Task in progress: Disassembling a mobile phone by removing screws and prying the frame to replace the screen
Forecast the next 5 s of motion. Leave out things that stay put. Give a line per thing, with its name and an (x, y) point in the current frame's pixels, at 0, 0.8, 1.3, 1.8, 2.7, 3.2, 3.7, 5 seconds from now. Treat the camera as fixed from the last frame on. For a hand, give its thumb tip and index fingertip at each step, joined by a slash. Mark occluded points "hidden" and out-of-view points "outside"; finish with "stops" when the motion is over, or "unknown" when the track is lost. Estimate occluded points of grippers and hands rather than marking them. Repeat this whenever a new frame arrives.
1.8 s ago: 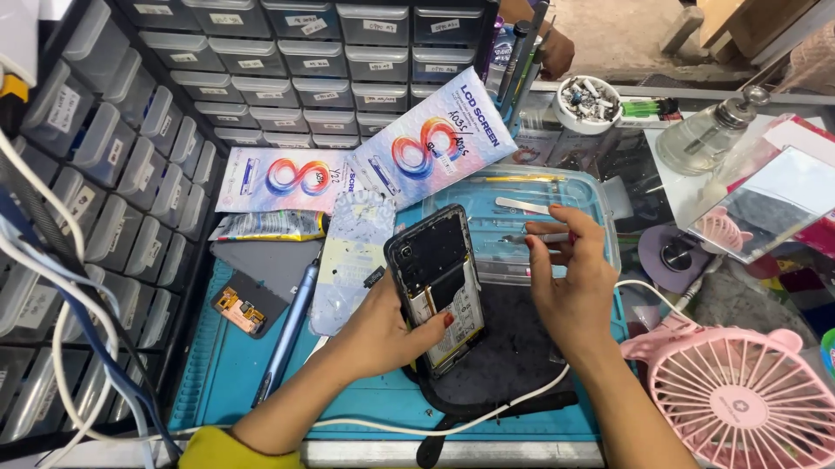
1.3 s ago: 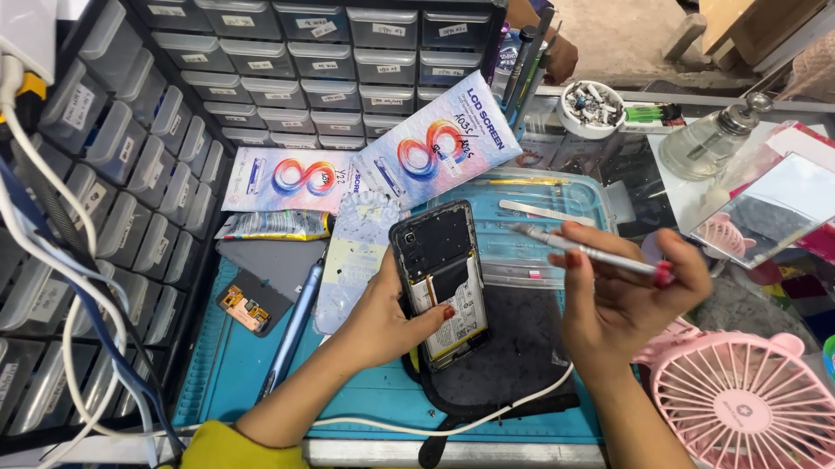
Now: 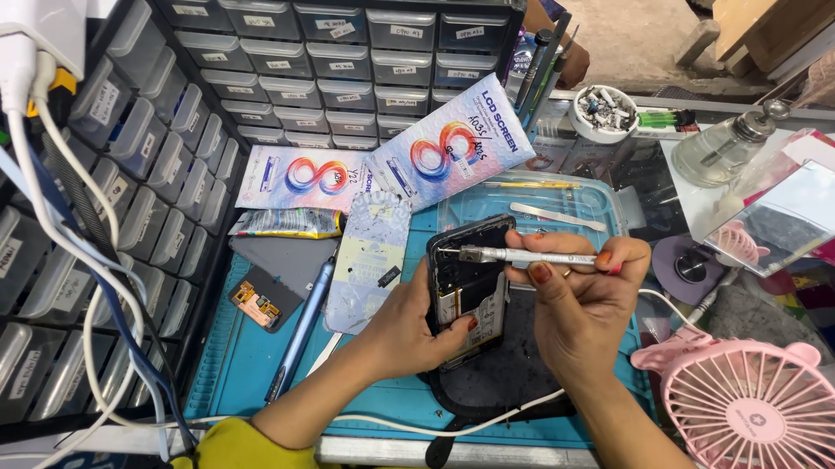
silver precision screwdriver with red cap: (535, 258) (538, 260) (541, 263) (528, 289) (547, 274) (551, 290) (554, 298) (513, 328)
left hand: (470, 323)/(459, 260) (470, 323)/(461, 266) (471, 323)/(462, 269) (474, 323)/(460, 263) (451, 289)/(447, 258) (445, 285)/(447, 277) (445, 285)/(449, 278) (461, 308)/(431, 240)
right hand: (542, 269)/(602, 266) (547, 268)/(604, 265) (546, 271)/(605, 269) (540, 306)/(605, 341) (555, 277)/(606, 263) (552, 298)/(615, 294) (549, 309)/(615, 309) (514, 365)/(578, 389)

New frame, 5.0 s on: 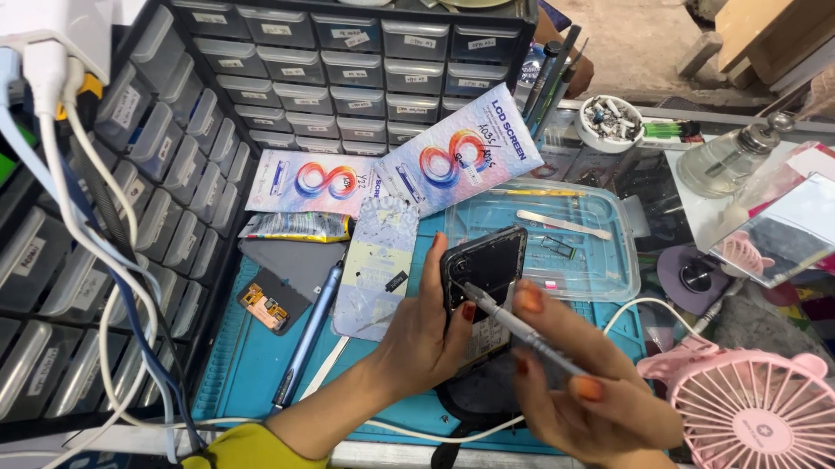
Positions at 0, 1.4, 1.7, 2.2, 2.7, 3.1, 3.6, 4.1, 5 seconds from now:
black smartphone with exposed battery: (481, 300) (481, 300) (484, 303) (479, 300) (478, 300) (481, 300) (476, 299) (469, 301) (503, 304)
silver precision screwdriver with red cap: (524, 332) (516, 336) (516, 339) (507, 334) (508, 337) (502, 346) (506, 341) (489, 353) (552, 277)
left hand: (469, 312)/(440, 244) (467, 314)/(438, 248) (469, 320)/(444, 249) (467, 316)/(436, 245) (466, 316)/(439, 248) (466, 320)/(441, 252) (464, 317)/(437, 248) (425, 269)/(439, 261) (508, 373)/(502, 273)
right hand: (525, 369)/(590, 393) (506, 362)/(586, 406) (519, 374)/(592, 412) (503, 363)/(573, 407) (505, 365)/(569, 408) (493, 382)/(532, 399) (509, 376)/(556, 376) (495, 384)/(494, 369) (568, 271)/(577, 245)

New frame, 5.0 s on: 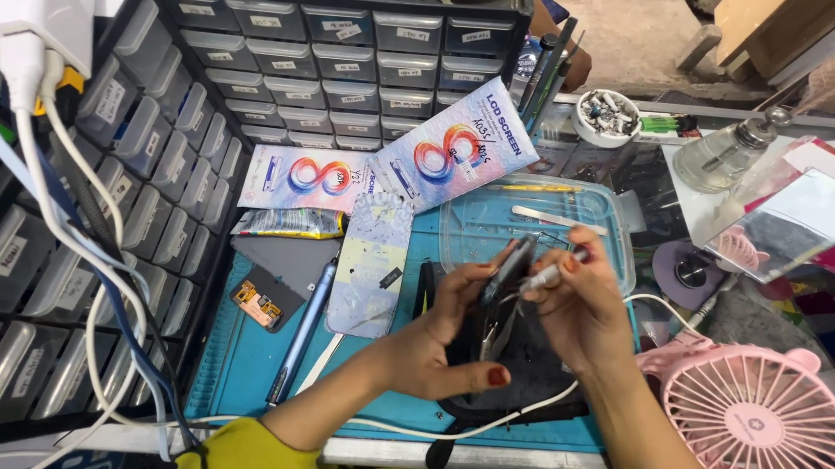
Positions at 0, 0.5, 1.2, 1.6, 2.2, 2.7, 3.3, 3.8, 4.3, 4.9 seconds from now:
black smartphone with exposed battery: (498, 302) (508, 307) (492, 292) (489, 296) (510, 294) (492, 305) (479, 304) (467, 292) (466, 291) (469, 311)
silver precision screwdriver with red cap: (548, 274) (535, 257) (586, 302) (605, 338) (606, 340) (600, 344) (574, 352) (562, 357) (558, 354) (551, 378)
left hand: (504, 371)/(497, 270) (524, 375)/(496, 257) (528, 363)/(480, 265) (520, 337)/(441, 246) (529, 307)/(538, 261) (534, 301)/(532, 298) (490, 295)/(516, 279) (504, 294)/(503, 288) (504, 291)/(501, 283) (498, 340)/(521, 261)
right hand: (563, 267)/(572, 241) (543, 251)/(541, 236) (597, 257)/(594, 216) (553, 316)/(559, 293) (547, 311)/(559, 300) (534, 316)/(549, 311) (521, 332)/(530, 309) (505, 331)/(517, 303) (492, 318)/(509, 315) (509, 361)/(532, 335)

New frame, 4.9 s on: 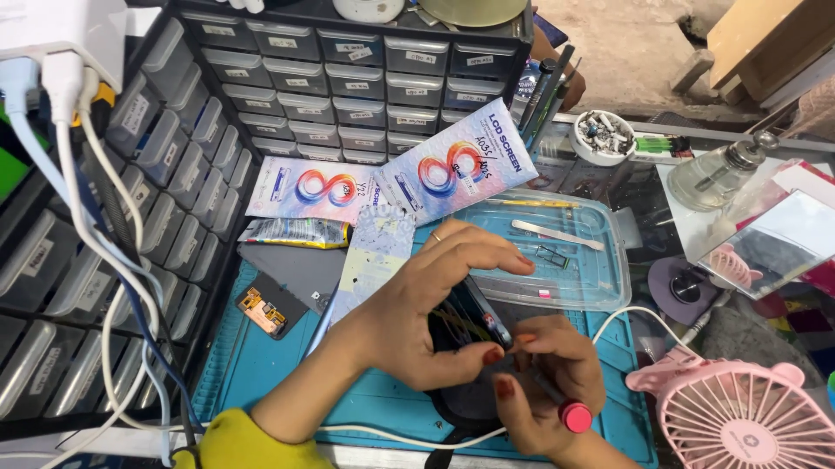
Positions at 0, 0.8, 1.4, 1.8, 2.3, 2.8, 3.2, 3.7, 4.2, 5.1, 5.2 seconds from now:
black smartphone with exposed battery: (470, 320) (475, 332) (478, 330) (483, 329) (475, 330) (471, 332) (469, 327) (472, 327) (473, 322) (457, 311) (456, 311)
silver precision screwdriver with red cap: (548, 387) (560, 393) (565, 395) (568, 393) (569, 396) (564, 399) (565, 405) (568, 400) (565, 377) (560, 325) (531, 333)
left hand: (498, 347)/(520, 273) (488, 334)/(498, 342) (493, 338)/(498, 344) (498, 349)/(487, 355) (489, 337)/(517, 322) (492, 325)/(507, 331) (495, 334)/(511, 331) (484, 336)/(490, 347) (513, 402)/(489, 257) (418, 240)/(483, 215) (420, 240)/(484, 217)
right hand: (507, 370)/(530, 345) (520, 359)/(538, 350) (523, 364)/(541, 355) (520, 371)/(551, 348) (524, 353)/(528, 350) (520, 359)/(524, 350) (519, 382)/(525, 346) (522, 369)/(533, 348) (529, 355)/(522, 321) (592, 345)/(635, 352) (559, 352)/(590, 359)

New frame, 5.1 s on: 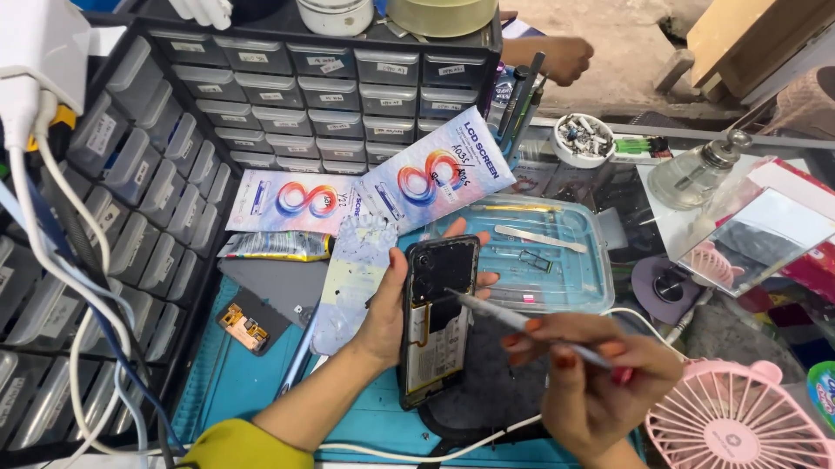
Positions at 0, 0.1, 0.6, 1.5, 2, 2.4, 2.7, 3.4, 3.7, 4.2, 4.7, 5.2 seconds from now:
silver precision screwdriver with red cap: (538, 331) (509, 339) (502, 341) (520, 315) (506, 305) (545, 272) (552, 280) (541, 282) (540, 284) (541, 281) (539, 280) (555, 272)
left hand: (396, 250)/(463, 221) (398, 249)/(464, 223) (401, 248)/(465, 221) (410, 245)/(460, 220) (406, 236)/(487, 248) (406, 230)/(483, 244) (408, 223)/(479, 239) (405, 225)/(479, 241) (404, 225)/(486, 244) (405, 224)/(489, 246) (404, 229)/(480, 242) (406, 232)/(482, 241)
right hand: (569, 350)/(610, 356) (538, 358)/(567, 365) (530, 353)/(556, 359) (519, 332)/(553, 306) (530, 321)/(549, 300) (568, 270)/(577, 259) (581, 279)/(591, 274) (555, 272)/(569, 273) (547, 268)/(564, 252) (545, 299)/(569, 256) (542, 288)/(567, 249) (571, 270)/(587, 261)

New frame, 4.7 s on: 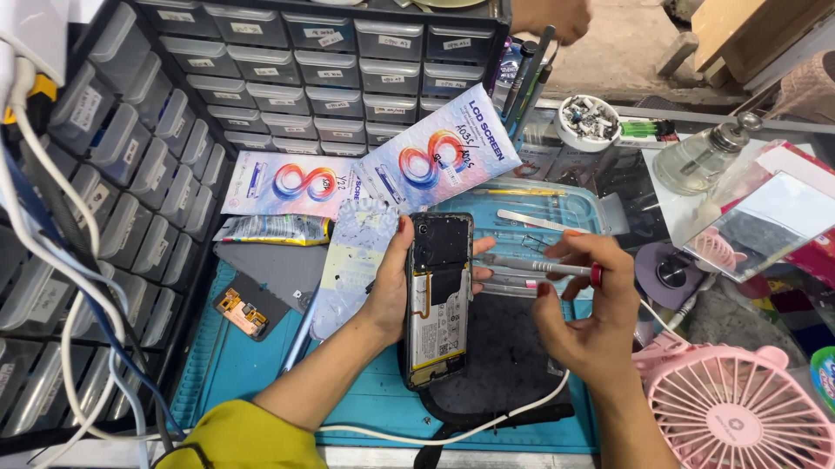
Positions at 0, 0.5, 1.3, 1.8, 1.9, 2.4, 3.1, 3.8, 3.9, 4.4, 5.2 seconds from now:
silver precision screwdriver with red cap: (541, 267) (558, 260) (548, 264) (551, 266) (547, 266) (557, 266) (571, 258) (557, 257) (553, 256) (559, 258) (566, 255)
left hand: (402, 215)/(480, 229) (405, 218)/(482, 228) (407, 218)/(480, 230) (409, 220)/(483, 230) (407, 220)/(479, 228) (409, 221)/(485, 231) (406, 221)/(484, 232) (408, 217)/(484, 230) (410, 216)/(487, 231) (413, 218)/(493, 235) (419, 221)/(491, 245)
right hand: (544, 275)/(571, 236) (574, 257)/(591, 248) (562, 262)/(580, 259) (561, 263)/(582, 261) (570, 263)/(571, 258) (561, 271)/(596, 242) (591, 267)/(624, 260) (572, 258)/(598, 251) (565, 258)/(588, 253) (574, 257)/(602, 245) (586, 258)/(615, 230)

